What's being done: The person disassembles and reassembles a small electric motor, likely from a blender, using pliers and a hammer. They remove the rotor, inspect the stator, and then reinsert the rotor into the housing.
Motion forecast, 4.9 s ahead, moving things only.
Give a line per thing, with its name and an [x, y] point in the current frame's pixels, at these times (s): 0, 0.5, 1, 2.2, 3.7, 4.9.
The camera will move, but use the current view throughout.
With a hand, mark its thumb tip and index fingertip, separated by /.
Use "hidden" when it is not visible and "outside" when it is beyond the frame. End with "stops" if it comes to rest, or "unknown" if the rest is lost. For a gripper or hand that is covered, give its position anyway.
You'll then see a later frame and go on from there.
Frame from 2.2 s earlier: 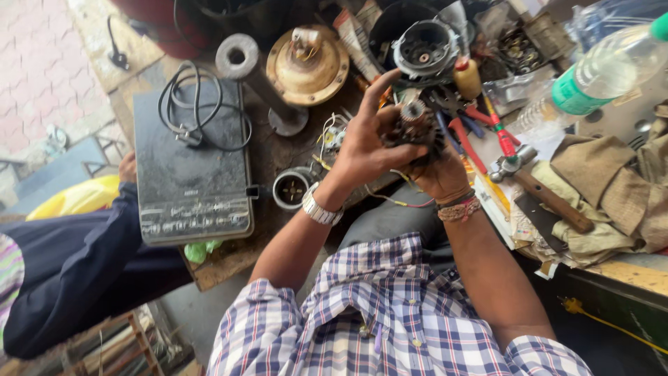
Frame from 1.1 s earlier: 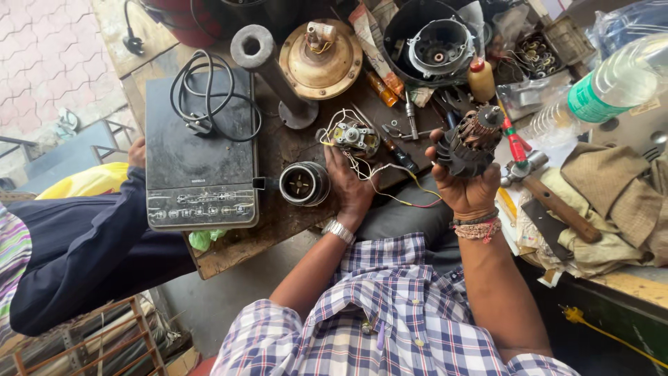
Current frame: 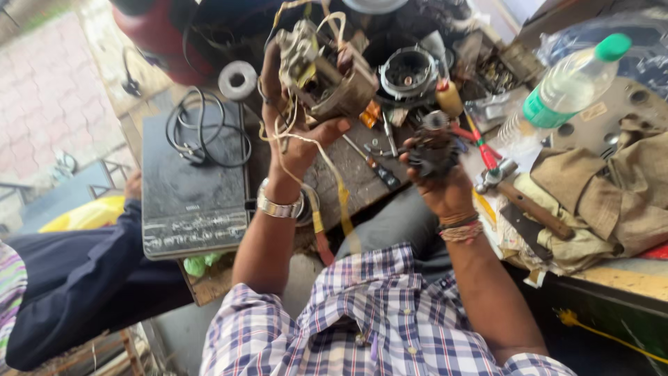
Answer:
motor rotor with black fan: [432, 148] [393, 126] [403, 122] [404, 124] hidden hidden
motor stator housing with wires: [329, 75] [405, 50] [412, 55] [407, 61] [401, 80] [395, 75]
left hand: [346, 130]/[280, 50] [411, 118]/outside [414, 123]/outside [405, 127]/outside [401, 151]/[370, 26] [408, 105]/[369, 2]
right hand: [457, 162]/[434, 127] [421, 138]/[390, 112] [426, 126]/[400, 115] [424, 130]/[409, 99] [418, 139]/[405, 107] [410, 129]/[401, 94]

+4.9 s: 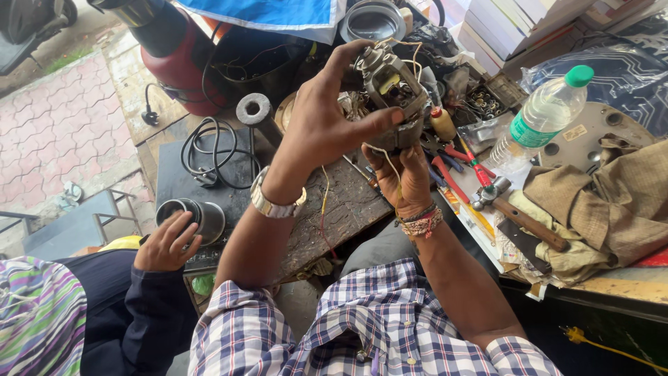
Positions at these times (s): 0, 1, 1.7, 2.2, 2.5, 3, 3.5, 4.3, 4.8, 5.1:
motor stator housing with wires: [391, 99] [392, 96] [393, 99] [392, 97] [391, 102] [393, 108] [392, 110] [395, 114] stops
left hand: [403, 122]/[368, 41] [389, 111]/[373, 29] [392, 112]/[372, 33] [395, 111]/[375, 31] [390, 118]/[379, 44] [310, 103]/[311, 92] [387, 174]/[340, 77] [360, 113]/[339, 71] [350, 180]/[353, 136] [293, 118]/[293, 110]
right hand: [407, 149]/[398, 120] [410, 146]/[402, 114] [410, 146]/[401, 116] [408, 146]/[401, 116] [410, 147]/[399, 118] [413, 148]/[406, 116] [414, 157]/[399, 131] stops

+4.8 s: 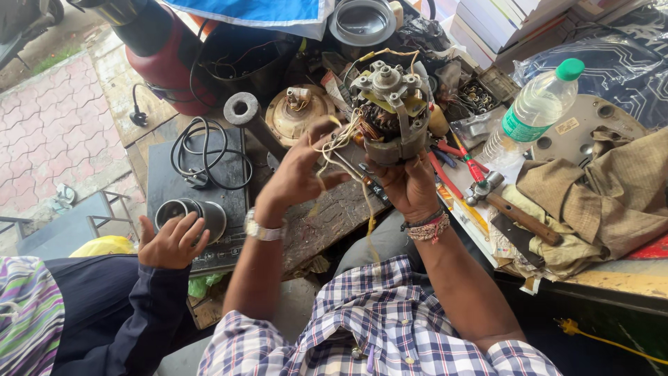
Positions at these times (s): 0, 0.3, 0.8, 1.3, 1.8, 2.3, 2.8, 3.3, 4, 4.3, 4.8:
motor rotor with black fan: [384, 120] [384, 119] hidden hidden hidden hidden hidden hidden [388, 148] [363, 165] [386, 188]
motor stator housing with wires: [394, 113] [395, 113] [395, 118] [395, 109] [399, 107] [394, 113] [384, 120] [385, 117] [368, 123] [348, 161] [368, 177]
left hand: [346, 178]/[348, 133] [286, 116]/[286, 108] [398, 116]/[402, 60] [395, 162]/[388, 49] [400, 157]/[378, 57] [399, 137]/[376, 62] [383, 134]/[364, 80] [396, 165]/[364, 72] [367, 145]/[341, 98] [333, 159]/[354, 151] [352, 178]/[372, 171]
right hand: [413, 158]/[396, 122] [412, 158]/[396, 124] [413, 157]/[398, 122] [412, 155]/[401, 125] [415, 155]/[404, 119] [415, 156]/[403, 122] [411, 159]/[396, 132] [412, 161]/[400, 135] [406, 151]/[390, 136] [386, 164]/[384, 154] [372, 216]/[395, 151]

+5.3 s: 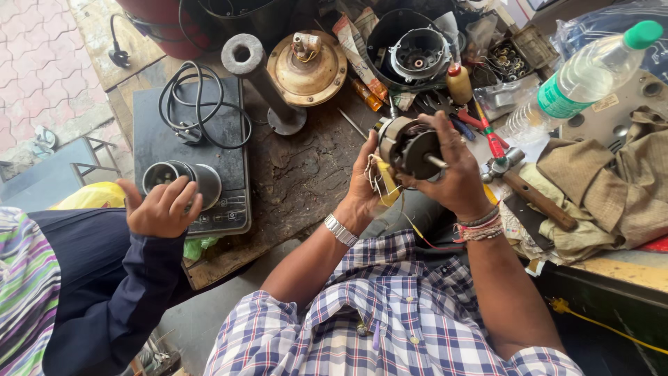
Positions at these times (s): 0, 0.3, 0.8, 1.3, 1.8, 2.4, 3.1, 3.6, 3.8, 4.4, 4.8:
motor rotor with black fan: [420, 153] [419, 157] [423, 166] [430, 165] [421, 161] [407, 161] [410, 167] [378, 163] [346, 152] [345, 160] [358, 165]
motor stator housing with wires: [397, 140] [397, 141] [400, 148] [405, 146] [397, 142] [380, 134] [378, 142] [348, 142] [315, 132] [322, 146] [338, 149]
left hand: [371, 129]/[404, 132] [371, 134]/[406, 132] [372, 143]/[403, 139] [376, 142]/[402, 137] [392, 161]/[379, 131] [385, 165]/[351, 115] [387, 172]/[352, 124] [358, 168]/[325, 127] [326, 156]/[291, 120] [317, 159]/[318, 138] [331, 163]/[329, 143]
right hand: [399, 177]/[442, 111] [390, 173]/[443, 115] [399, 178]/[437, 127] [396, 179]/[449, 120] [394, 184]/[441, 128] [405, 189]/[431, 144] [411, 180]/[417, 155] [403, 171]/[388, 168] [352, 213]/[350, 193] [399, 172]/[404, 153] [384, 174]/[384, 148]

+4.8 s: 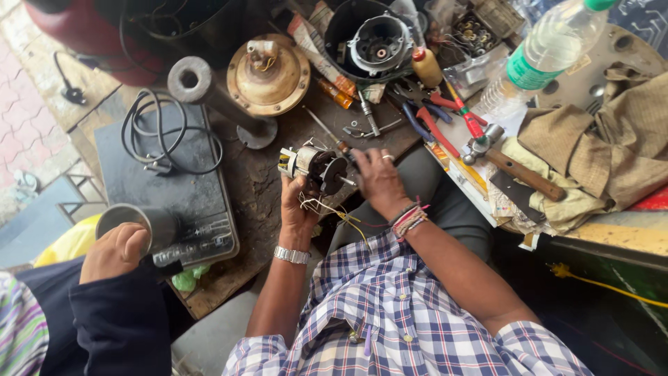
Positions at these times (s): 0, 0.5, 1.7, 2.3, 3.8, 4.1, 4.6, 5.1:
motor rotor with black fan: [331, 174] [338, 171] [330, 173] [330, 170] [351, 145] [352, 145] [359, 155] [360, 156]
motor stator housing with wires: [307, 162] [315, 161] [306, 164] [306, 163] [337, 141] [340, 143] [343, 149] [344, 150]
round metal motor end bracket: [381, 45] [381, 45] [371, 102] [384, 133] [367, 145] [364, 145] [366, 157] [368, 158]
left hand: [301, 179]/[298, 157] [311, 176]/[308, 158] [301, 175]/[306, 161] [300, 175]/[303, 161] [322, 157]/[334, 149] [324, 158]/[344, 149] stops
right hand: [361, 176]/[356, 150] [375, 154]/[381, 139] [388, 115]/[390, 116] [403, 146]/[401, 146] [348, 178]/[349, 175] [342, 190]/[343, 173] [361, 194]/[368, 140] [363, 194]/[374, 138]

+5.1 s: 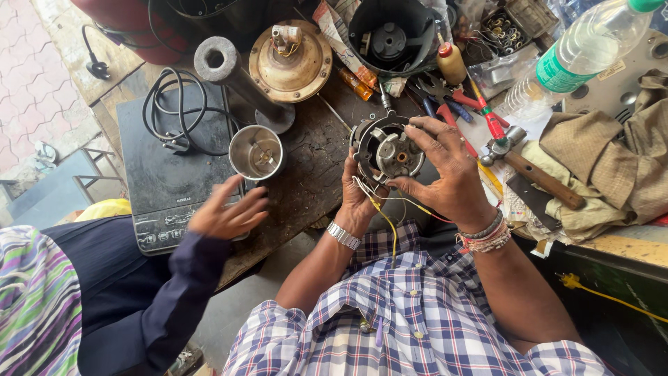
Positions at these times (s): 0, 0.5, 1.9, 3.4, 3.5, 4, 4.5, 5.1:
motor stator housing with wires: [371, 142] [371, 145] [355, 151] [350, 135] [347, 134] [356, 136] stops
round metal motor end bracket: [395, 151] [397, 154] [367, 147] [359, 128] stops
left hand: [352, 149]/[373, 143] [353, 151]/[373, 144] [335, 156]/[363, 148] [353, 179]/[306, 123] [369, 172]/[312, 115] [382, 151]/[346, 119] [387, 152]/[353, 119] [381, 154]/[356, 117]
right hand: [390, 184]/[407, 128] [395, 184]/[411, 130] [363, 178]/[368, 119] [358, 152]/[358, 101] [357, 150]/[356, 99] [365, 152]/[364, 102] stops

